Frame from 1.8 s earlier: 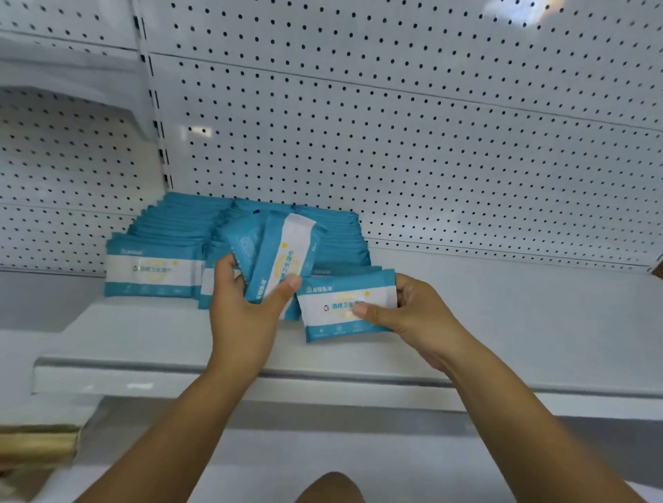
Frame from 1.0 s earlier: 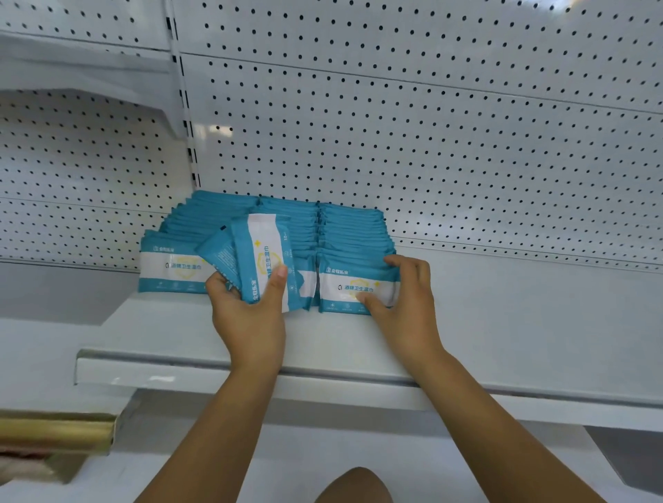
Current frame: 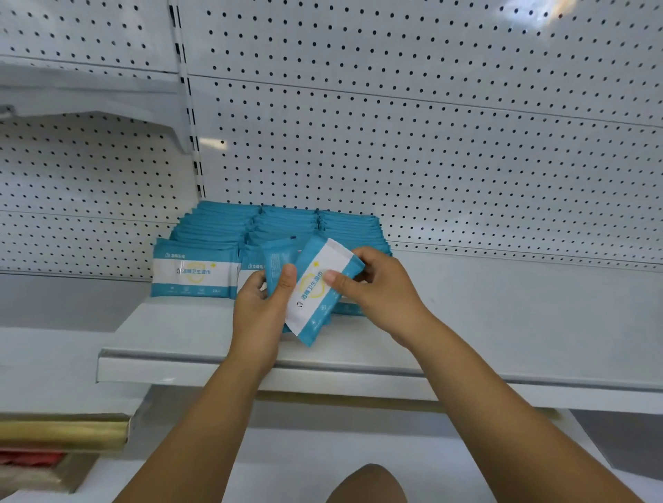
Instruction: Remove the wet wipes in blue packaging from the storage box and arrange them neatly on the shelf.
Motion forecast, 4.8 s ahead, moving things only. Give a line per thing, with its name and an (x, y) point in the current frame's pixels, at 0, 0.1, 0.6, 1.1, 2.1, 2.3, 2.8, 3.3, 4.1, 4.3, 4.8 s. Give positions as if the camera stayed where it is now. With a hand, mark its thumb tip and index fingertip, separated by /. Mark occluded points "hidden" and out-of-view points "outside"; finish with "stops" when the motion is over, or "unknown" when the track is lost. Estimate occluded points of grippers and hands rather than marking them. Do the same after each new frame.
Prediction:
teal wet wipes pack: (318, 287) (322, 288) (309, 274) (266, 286) (284, 281) (284, 281) (284, 281) (284, 281) (280, 289) (282, 288) (287, 288)
teal wet wipes pack: (279, 261) (266, 264) (190, 257) (184, 272) (216, 283) (260, 304) (263, 311) (266, 329) (191, 289) (196, 289) (192, 277)
left hand: (292, 265)/(294, 267) (283, 267)/(276, 265) (202, 244)/(185, 249) (195, 259)/(178, 262) (191, 263)/(213, 265) (234, 279)/(259, 280) (248, 280)/(270, 274) (236, 286)/(265, 283) (176, 282)/(187, 270) (185, 280)/(199, 260) (201, 278)/(199, 231)
right hand: (327, 275)/(337, 269) (336, 278)/(345, 273) (330, 280)/(342, 280) (290, 302)/(293, 268) (273, 293)/(280, 274) (271, 299)/(279, 310) (294, 308)/(290, 304) (294, 308)/(294, 310) (281, 299)/(293, 277) (266, 305)/(278, 249) (268, 291)/(278, 239)

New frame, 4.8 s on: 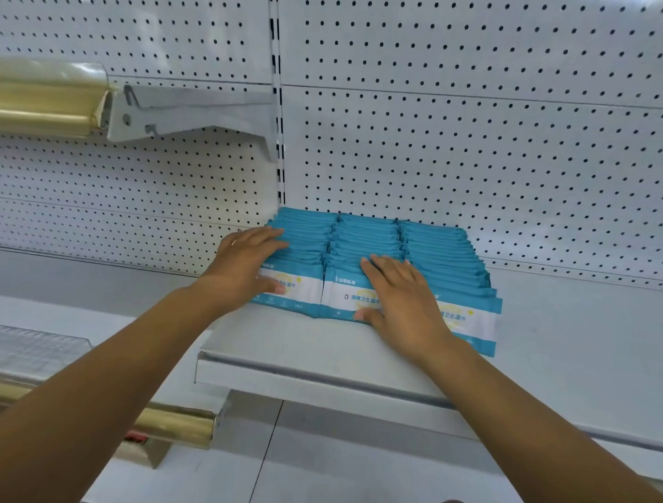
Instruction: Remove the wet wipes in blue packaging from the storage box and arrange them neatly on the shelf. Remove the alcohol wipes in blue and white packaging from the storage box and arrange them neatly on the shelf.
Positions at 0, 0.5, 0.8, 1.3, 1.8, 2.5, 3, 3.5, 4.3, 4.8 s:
blue and white alcohol wipes pack: hidden hidden hidden hidden hidden hidden hidden outside outside (579, 294)
left hand: (286, 286)/(285, 239) (342, 318)/(334, 253) (426, 331)/(421, 276) outside outside outside outside outside outside (557, 275)/(558, 295)
right hand: (352, 305)/(364, 251) (394, 325)/(408, 257) (494, 346)/(510, 280) outside outside outside outside outside outside outside

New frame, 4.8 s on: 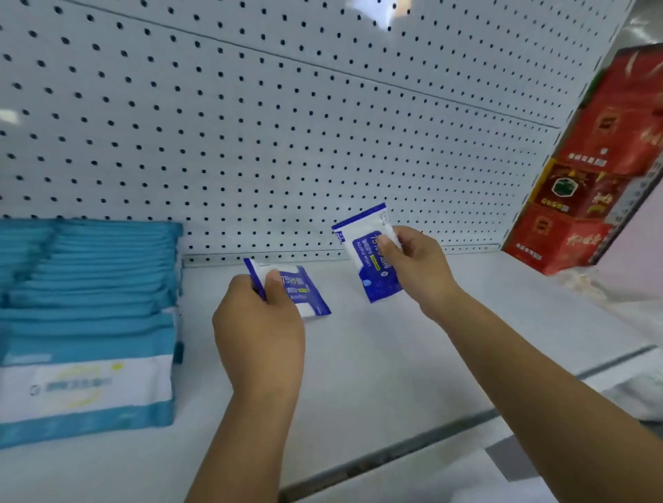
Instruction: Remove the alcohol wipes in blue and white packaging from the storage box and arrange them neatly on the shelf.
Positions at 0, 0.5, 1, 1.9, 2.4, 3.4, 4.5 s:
blue and white alcohol wipes pack: (371, 253) (247, 252) (232, 248) stops
blue and white alcohol wipes pack: (290, 289) (138, 230) (99, 221) (143, 203) (291, 236) (312, 244) (315, 245)
left hand: (262, 271)/(270, 295) (99, 204)/(117, 233) (60, 196)/(79, 225) (112, 186)/(122, 203) (261, 221)/(263, 225) (306, 309)/(274, 299) (570, 408)/(544, 358)
right hand: (381, 237)/(377, 242) (235, 240)/(232, 233) (220, 232)/(215, 226) (243, 181)/(238, 191) (297, 228)/(296, 220) (310, 238)/(315, 227) (607, 418)/(607, 371)

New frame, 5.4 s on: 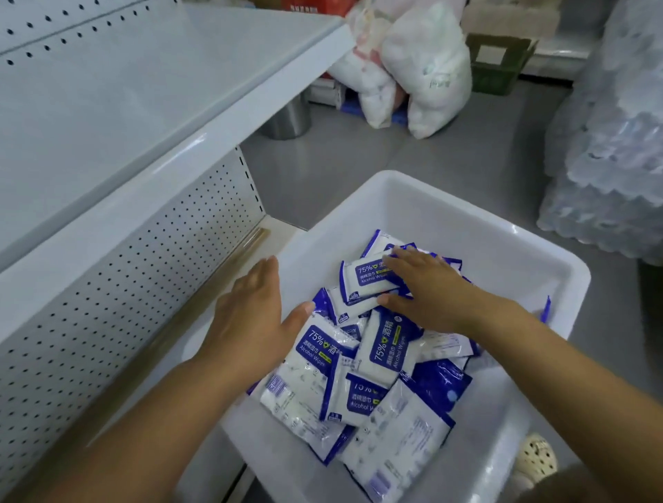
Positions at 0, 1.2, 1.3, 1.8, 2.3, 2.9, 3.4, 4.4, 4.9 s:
blue and white alcohol wipes pack: (377, 275) (365, 299) (364, 300) (362, 279) (328, 201) outside outside outside outside
left hand: (313, 298)/(275, 255) (308, 303)/(273, 249) (309, 302)/(272, 249) (309, 286)/(278, 252) (243, 167)/(264, 178) unknown
right hand: (377, 294)/(383, 256) (352, 314)/(376, 271) (351, 316)/(381, 279) (357, 286)/(382, 255) (304, 221)/(337, 191) outside outside outside unknown

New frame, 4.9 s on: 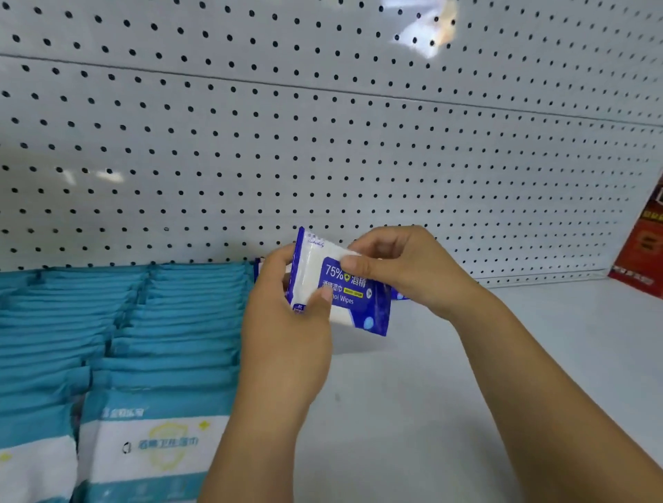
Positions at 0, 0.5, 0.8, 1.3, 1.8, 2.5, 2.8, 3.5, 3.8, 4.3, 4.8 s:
blue and white alcohol wipes pack: (341, 283) (415, 285) (396, 283) (387, 281) (387, 282) (382, 272) stops
left hand: (327, 286)/(321, 247) (400, 381)/(354, 331) (396, 391)/(351, 342) (397, 390)/(351, 345) (398, 383)/(354, 343) outside outside outside outside outside outside
right hand: (344, 261)/(349, 260) (410, 275)/(418, 272) (388, 276)/(394, 267) (379, 276)/(386, 259) (396, 291)/(401, 263) outside outside outside outside outside outside

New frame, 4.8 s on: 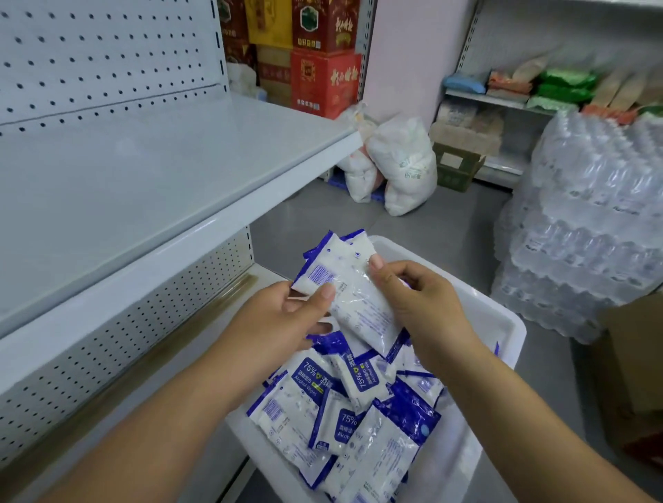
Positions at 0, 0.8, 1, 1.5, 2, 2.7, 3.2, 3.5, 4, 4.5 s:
blue and white alcohol wipes pack: (355, 249) (38, 135) outside outside outside outside outside outside outside hidden
blue and white alcohol wipes pack: (350, 294) outside hidden hidden outside outside hidden hidden hidden hidden
left hand: (337, 283)/(327, 292) outside outside outside outside outside outside unknown
right hand: (371, 257)/(365, 278) (72, 91)/(74, 87) outside outside outside outside outside outside outside outside

